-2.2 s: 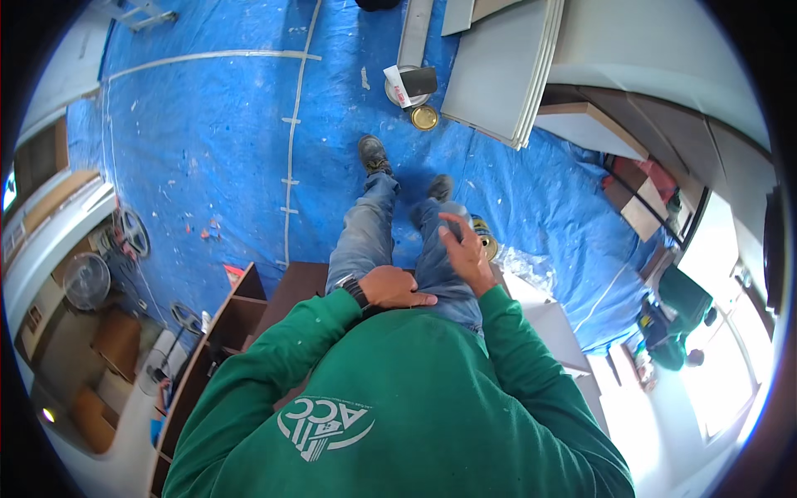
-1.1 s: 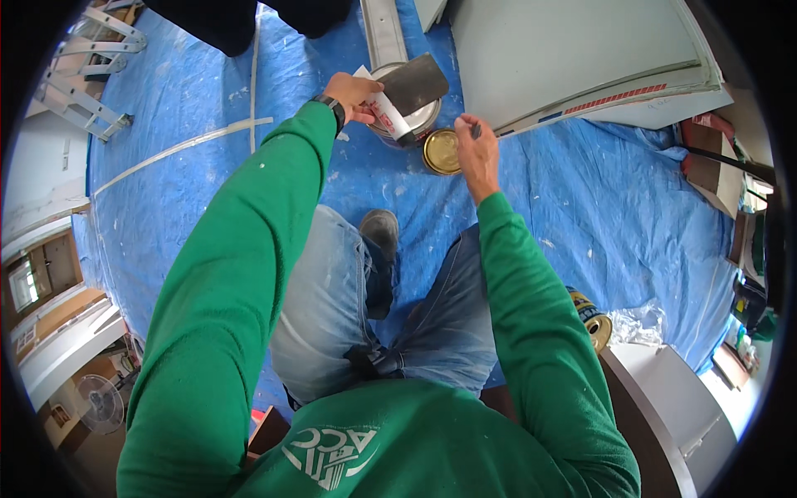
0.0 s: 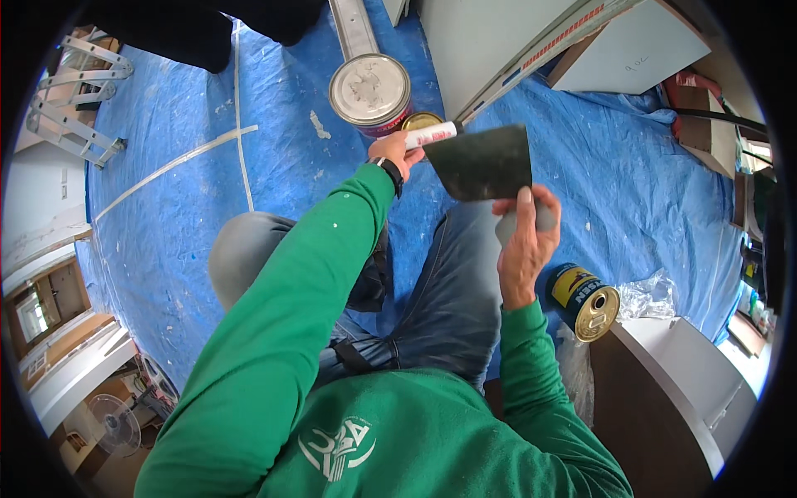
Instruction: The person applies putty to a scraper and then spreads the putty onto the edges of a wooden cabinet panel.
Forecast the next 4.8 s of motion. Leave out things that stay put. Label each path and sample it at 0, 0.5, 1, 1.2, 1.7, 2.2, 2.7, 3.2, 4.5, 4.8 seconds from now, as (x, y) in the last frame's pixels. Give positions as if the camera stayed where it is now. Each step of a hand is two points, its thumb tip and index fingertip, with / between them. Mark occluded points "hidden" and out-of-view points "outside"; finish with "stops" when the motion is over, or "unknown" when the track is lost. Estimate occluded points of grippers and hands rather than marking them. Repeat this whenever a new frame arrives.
large dark metal scraper: (483, 163) (456, 172) (304, 50) (266, 75) (270, 104) (257, 95) (255, 86) (287, 91) (263, 86) (261, 92)
small gray putty scraper: (516, 224) (507, 209) (439, 102) (422, 60) hidden hidden hidden hidden (384, 69) (385, 75)
white hardener tube with black cap: (428, 134) (418, 137) (403, 141) stops
round silver putty can lid: (369, 88) (369, 88) (369, 88) (369, 88) (367, 87) (348, 88) (294, 175) (356, 178) (349, 186) (349, 186)
left hand: (402, 131)/(404, 134) (450, 125)/(450, 145) (293, 63)/(293, 58) (259, 68)/(258, 72) (264, 87)/(263, 90) (235, 87)/(233, 92) (239, 78)/(222, 82) (273, 78)/(276, 76) (262, 68)/(274, 67) (245, 70)/(251, 75)
right hand: (525, 193)/(529, 188) (509, 173)/(508, 166) (421, 80)/(424, 70) (409, 68)/(415, 51) (392, 77)/(407, 58) (374, 59)/(381, 52) (316, 193)/(311, 186) (358, 198)/(354, 188) (387, 80)/(396, 64) (388, 72)/(387, 67)

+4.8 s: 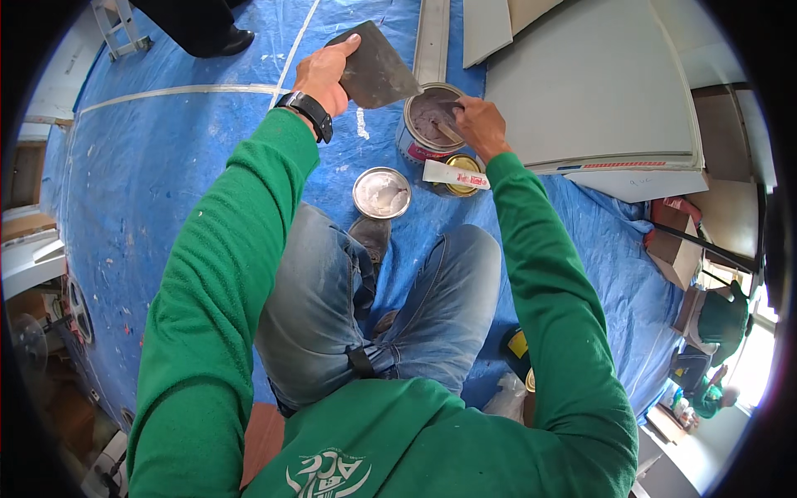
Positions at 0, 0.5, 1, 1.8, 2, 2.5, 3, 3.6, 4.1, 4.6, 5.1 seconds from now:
large dark metal scraper: (376, 68) (361, 67) (390, 73) (425, 49) (430, 48) (433, 44) (435, 32) (465, 52) (439, 70) (426, 55) (407, 42)
small gray putty scraper: (453, 110) (447, 108) (475, 92) (475, 81) (490, 73) (509, 85) (506, 95) (405, 175) (362, 212) (349, 199) (492, 115)
round silver putty can lid: (381, 193) (381, 193) (381, 193) (381, 193) (381, 193) (381, 193) (381, 193) (381, 193) (379, 188) (372, 180) (436, 109)
left hand: (360, 38)/(354, 45) (350, 45)/(340, 53) (379, 49)/(383, 57) (414, 22)/(419, 20) (422, 21)/(427, 21) (421, 16)/(424, 16) (419, 7)/(424, 5) (458, 15)/(468, 20) (425, 3)/(444, 10) (408, 6)/(426, 15) (388, 7)/(385, 6)
right hand: (459, 109)/(457, 104) (452, 109)/(454, 106) (488, 104)/(489, 97) (485, 112)/(484, 72) (504, 104)/(503, 73) (508, 105)/(510, 81) (507, 109)/(506, 90) (478, 113)/(468, 103) (372, 216)/(373, 213) (359, 196)/(361, 194) (475, 119)/(475, 117)

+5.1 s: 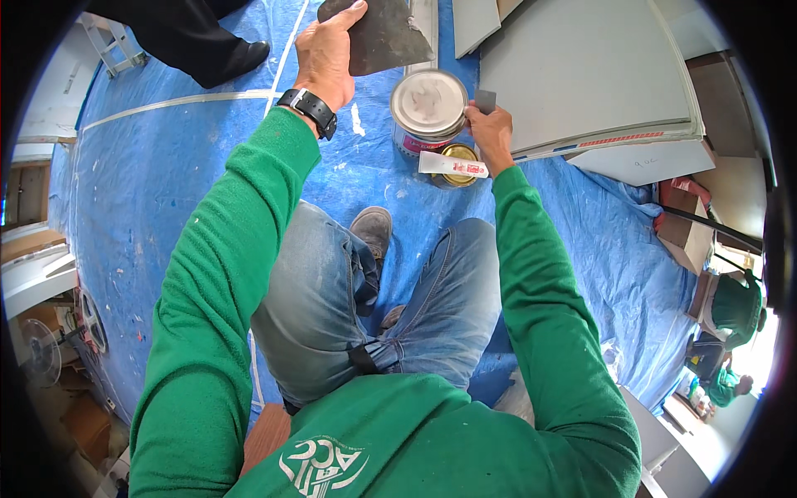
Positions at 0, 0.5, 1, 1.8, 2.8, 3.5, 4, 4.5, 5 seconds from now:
large dark metal scraper: (384, 35) (385, 36) (385, 48) (374, 170) (408, 150) (421, 166) (411, 160) (412, 171) (413, 183)
small gray putty scraper: (484, 102) (478, 104) (492, 154) (487, 190) (535, 186) (505, 173) (528, 186) (541, 192) (528, 171)
white hardener tube with black cap: (453, 166) (453, 166) (448, 165) (463, 168) (537, 141) (533, 141) (532, 141) (549, 141) (562, 150)
round silver putty can lid: (428, 101) (449, 106) stops
left hand: (359, 2)/(359, 2) (362, 5)/(364, 5) (365, 12)/(379, 21) (412, 133)/(405, 141) (479, 87)/(487, 119) (480, 96)/(486, 121) (476, 90)/(485, 113) (490, 98)/(495, 119) (500, 114)/(503, 127)
right hand: (467, 108)/(467, 106) (466, 110)/(469, 109) (487, 154)/(487, 144) (484, 195)/(484, 178) (527, 196)/(541, 169) (522, 202)/(522, 170) (528, 198)/(531, 170) (535, 199)/(539, 175) (535, 189)/(537, 158)

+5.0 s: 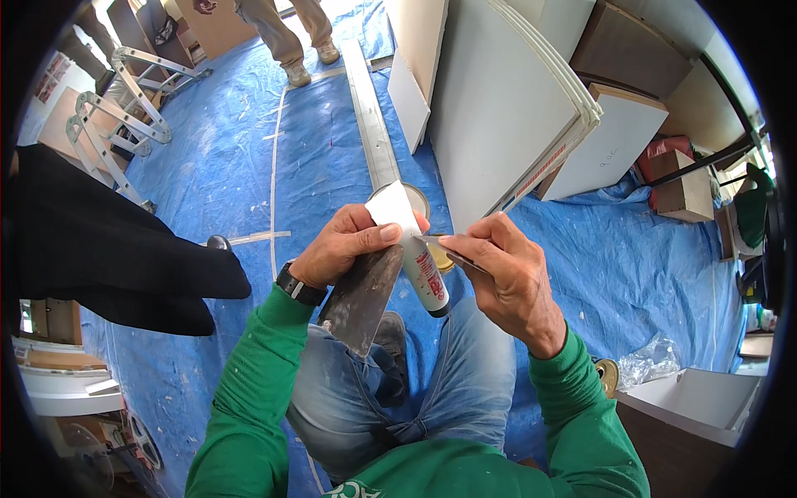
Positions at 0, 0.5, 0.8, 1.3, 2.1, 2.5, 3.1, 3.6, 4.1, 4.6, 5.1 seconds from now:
large dark metal scraper: (362, 298) (364, 294) (357, 262) (378, 257) (375, 255) (370, 252) (373, 232) (382, 237) (371, 232) (385, 244) (393, 242)
small gray putty scraper: (451, 253) (448, 251) (477, 271) (443, 273) (448, 275) (451, 277) (490, 270) (484, 275) (487, 253) (484, 244) (482, 237)
white hardener tube with black cap: (413, 250) (411, 249) (401, 238) (417, 274) (417, 267) (412, 258) (409, 244) (427, 232) (445, 212) (444, 205) (444, 202)
left hand: (399, 227)/(423, 226) (395, 224)/(418, 229) (373, 185)/(403, 209) (387, 187)/(406, 215) (386, 183)/(406, 214) (380, 175)/(399, 215) (383, 170)/(392, 217) (387, 178)/(402, 212) (385, 196)/(400, 234) (393, 195)/(404, 235) (391, 191)/(402, 233)
right hand: (467, 262)/(449, 242) (460, 260)/(447, 241) (466, 275)/(455, 256) (464, 286)/(445, 271) (464, 285)/(449, 273) (466, 282)/(449, 270) (483, 276)/(485, 264) (471, 281)/(478, 269) (477, 256)/(483, 251) (474, 244)/(478, 240) (472, 240)/(473, 238)

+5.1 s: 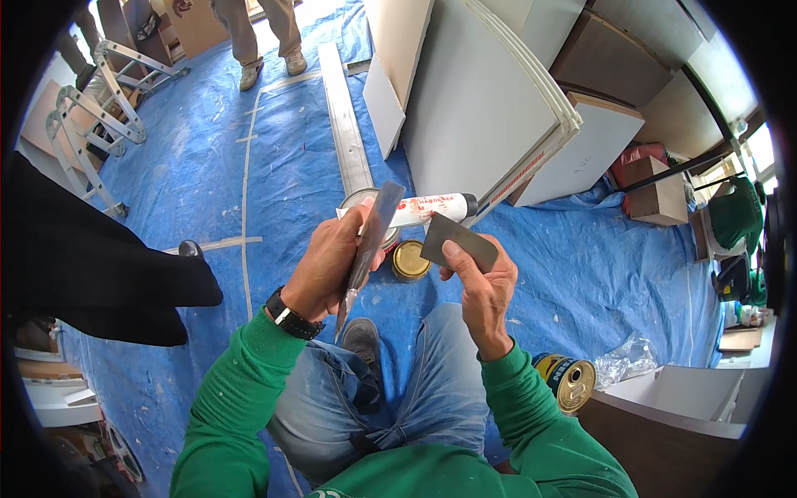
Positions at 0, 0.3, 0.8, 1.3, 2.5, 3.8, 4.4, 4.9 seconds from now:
large dark metal scraper: (369, 249) (374, 250) (390, 272) (382, 282) (385, 299) (338, 241) (402, 263) (407, 278)
small gray putty scraper: (458, 244) (459, 241) (462, 239) (458, 246) (480, 241) (480, 306) (484, 290) (471, 297)
white hardener tube with black cap: (421, 209) (424, 208) (417, 206) (415, 210) (410, 214) (364, 206) stops
left hand: (368, 198)/(377, 239) (367, 192)/(379, 238) (374, 200)/(400, 223) (371, 200)/(397, 222) (373, 211)/(387, 218) (344, 216)/(334, 241) (385, 253)/(397, 238) (392, 270)/(400, 250)
right hand: (448, 247)/(449, 244) (451, 242)/(450, 241) (454, 243)/(454, 238) (453, 248)/(454, 242) (478, 240)/(476, 238) (482, 307)/(481, 300) (479, 299)/(478, 280) (479, 323)/(465, 304)

